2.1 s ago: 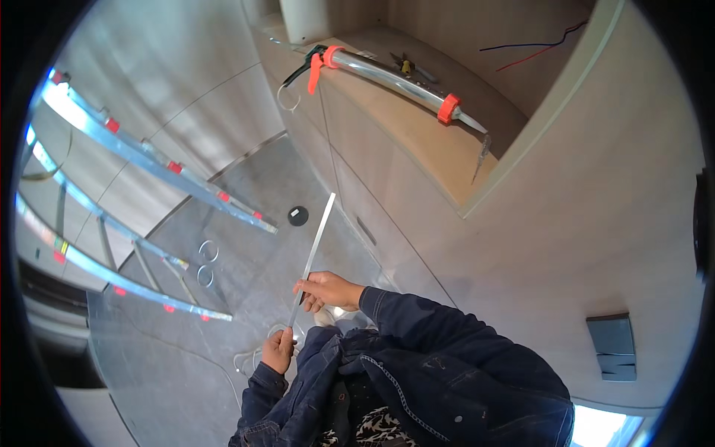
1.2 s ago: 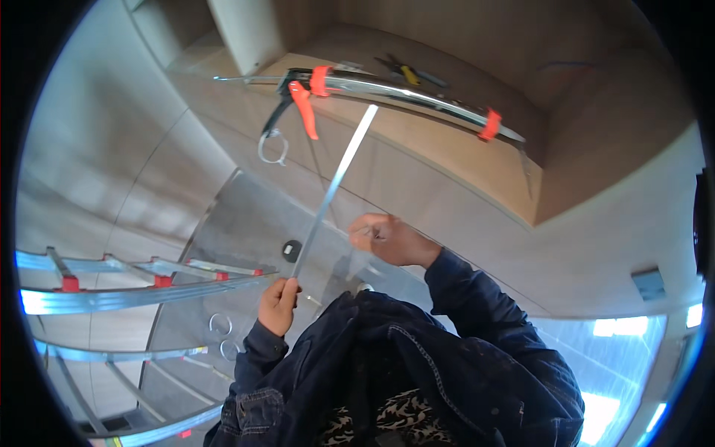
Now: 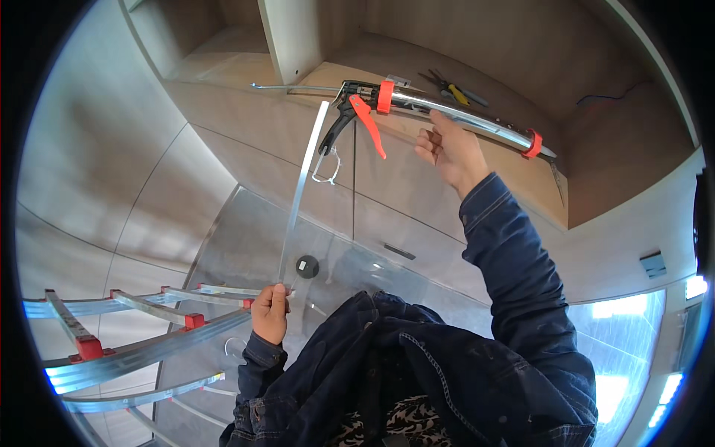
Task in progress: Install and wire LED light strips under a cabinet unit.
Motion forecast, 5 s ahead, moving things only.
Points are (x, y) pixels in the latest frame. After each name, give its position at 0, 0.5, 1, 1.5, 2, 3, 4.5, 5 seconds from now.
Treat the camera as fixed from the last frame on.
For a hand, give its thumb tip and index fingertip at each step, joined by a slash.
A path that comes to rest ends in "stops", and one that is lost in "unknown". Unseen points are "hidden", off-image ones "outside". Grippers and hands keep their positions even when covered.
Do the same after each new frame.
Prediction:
silver aluminum LED light strip: (298, 194) (287, 206) (264, 201) (253, 197) (319, 241) (390, 247) (316, 172) (345, 164)
steel caulking gun with orange caps and trigger: (452, 114) (454, 109) (442, 114) (445, 154) (431, 203) (408, 208) (581, 296) (566, 287)
left hand: (280, 288)/(290, 297) (268, 298)/(279, 308) (251, 306)/(261, 314) (238, 303)/(248, 300) (305, 275)/(313, 247) (421, 261)/(409, 255) (329, 163)/(341, 169) (340, 153)/(352, 150)
right hand: (412, 130)/(421, 120) (445, 111)/(442, 100) (431, 112)/(422, 100) (421, 172)/(416, 174) (415, 227)/(409, 238) (401, 320)/(406, 295) (518, 429)/(524, 417) (508, 445)/(513, 426)

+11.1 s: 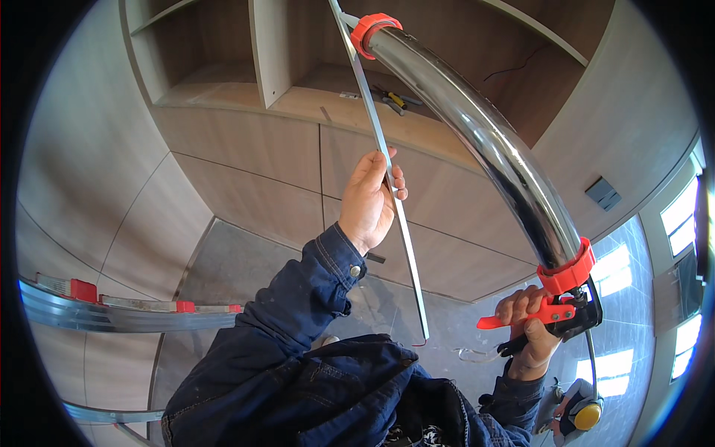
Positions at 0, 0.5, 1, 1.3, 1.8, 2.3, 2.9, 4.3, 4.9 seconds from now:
silver aluminum LED light strip: (384, 154) (381, 147) (376, 144) (371, 143) (364, 140) (353, 133) stops
steel caulking gun with orange caps and trigger: (492, 140) (492, 144) (489, 148) (488, 151) (480, 153) (479, 155) (477, 159) (476, 169) (479, 176)
left hand: (380, 156)/(392, 151) (376, 151)/(388, 145) (369, 146)/(382, 140) unknown

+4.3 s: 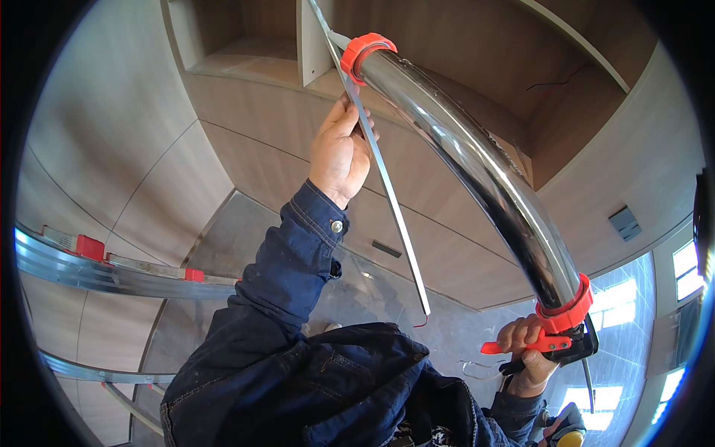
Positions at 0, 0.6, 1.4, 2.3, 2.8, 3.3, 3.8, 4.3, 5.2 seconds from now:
silver aluminum LED light strip: (359, 108) (358, 109) (351, 95) (349, 105) (349, 103) (342, 95) (336, 89) (335, 91) (340, 101)
steel caulking gun with orange caps and trigger: (489, 165) (492, 174) (492, 169) (489, 201) (486, 208) (486, 216) (489, 224) (496, 227) (509, 244)
left hand: (353, 108)/(359, 91) (349, 104)/(356, 88) (344, 90)/(352, 74) (335, 90)/(342, 77) (336, 92)/(342, 78) (334, 94)/(341, 82) (334, 95)/(340, 85) (335, 97)/(339, 86) (329, 102)/(332, 90)
right hand: (525, 355)/(531, 340) (527, 361)/(532, 345) (535, 353)/(538, 338) (530, 361)/(531, 349) (526, 362)/(528, 350) (525, 365)/(527, 351) (528, 369)/(530, 353) (531, 371)/(534, 357) (551, 380)/(549, 361)

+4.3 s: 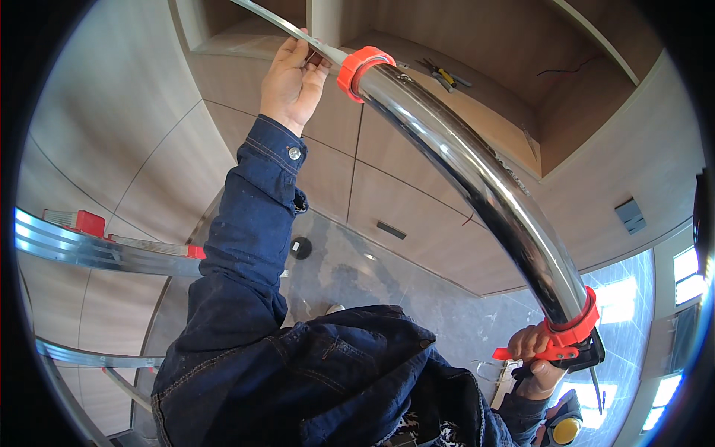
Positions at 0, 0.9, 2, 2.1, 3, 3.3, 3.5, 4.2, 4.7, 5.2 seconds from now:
silver aluminum LED light strip: (302, 35) (308, 45) (296, 54) (296, 54) (303, 59) (302, 62) (302, 62) (291, 62) stops
steel caulking gun with orange caps and trigger: (489, 180) (507, 201) (518, 239) (518, 239) (510, 234) (508, 237) (508, 238) (520, 252) (521, 256) (520, 258)
left hand: (301, 40)/(307, 31) (295, 46)/(300, 35) (273, 47)/(274, 39) (273, 48)/(274, 40) (276, 60)/(282, 48) stops
right hand: (534, 367)/(538, 348) (559, 380)/(557, 355) (546, 395)/(547, 379) (546, 395)/(546, 379) (538, 390)/(539, 373) (536, 391)/(537, 374) (537, 391)/(536, 374) (537, 392)/(543, 381) stops

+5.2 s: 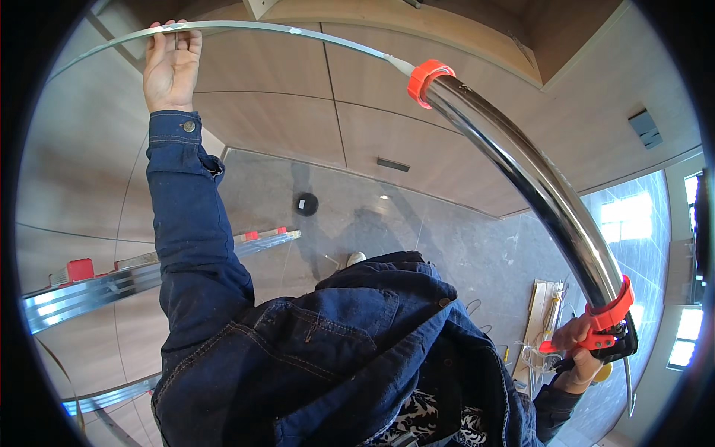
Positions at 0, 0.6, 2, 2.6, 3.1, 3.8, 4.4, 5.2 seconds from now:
silver aluminum LED light strip: (192, 25) (192, 27) (223, 58) (252, 74) (252, 72) (268, 77) (274, 89) (256, 87)
steel caulking gun with orange caps and trigger: (541, 178) (543, 178) (555, 281) (546, 269) (547, 273) (550, 295) (544, 288) (556, 183)
left hand: (157, 35)/(157, 27) (157, 36)/(157, 28) (177, 61)/(178, 49) (171, 65)/(174, 56) (167, 62)/(171, 55) (177, 58)/(182, 52) (205, 68)/(211, 58) (225, 84)/(228, 71)
right hand: (575, 354)/(580, 336) (578, 352)/(579, 332) (586, 313)/(567, 317) (590, 308)/(566, 304) (592, 305)/(571, 302) (586, 320)/(579, 311) (575, 344)/(568, 325) (611, 347)/(615, 302)

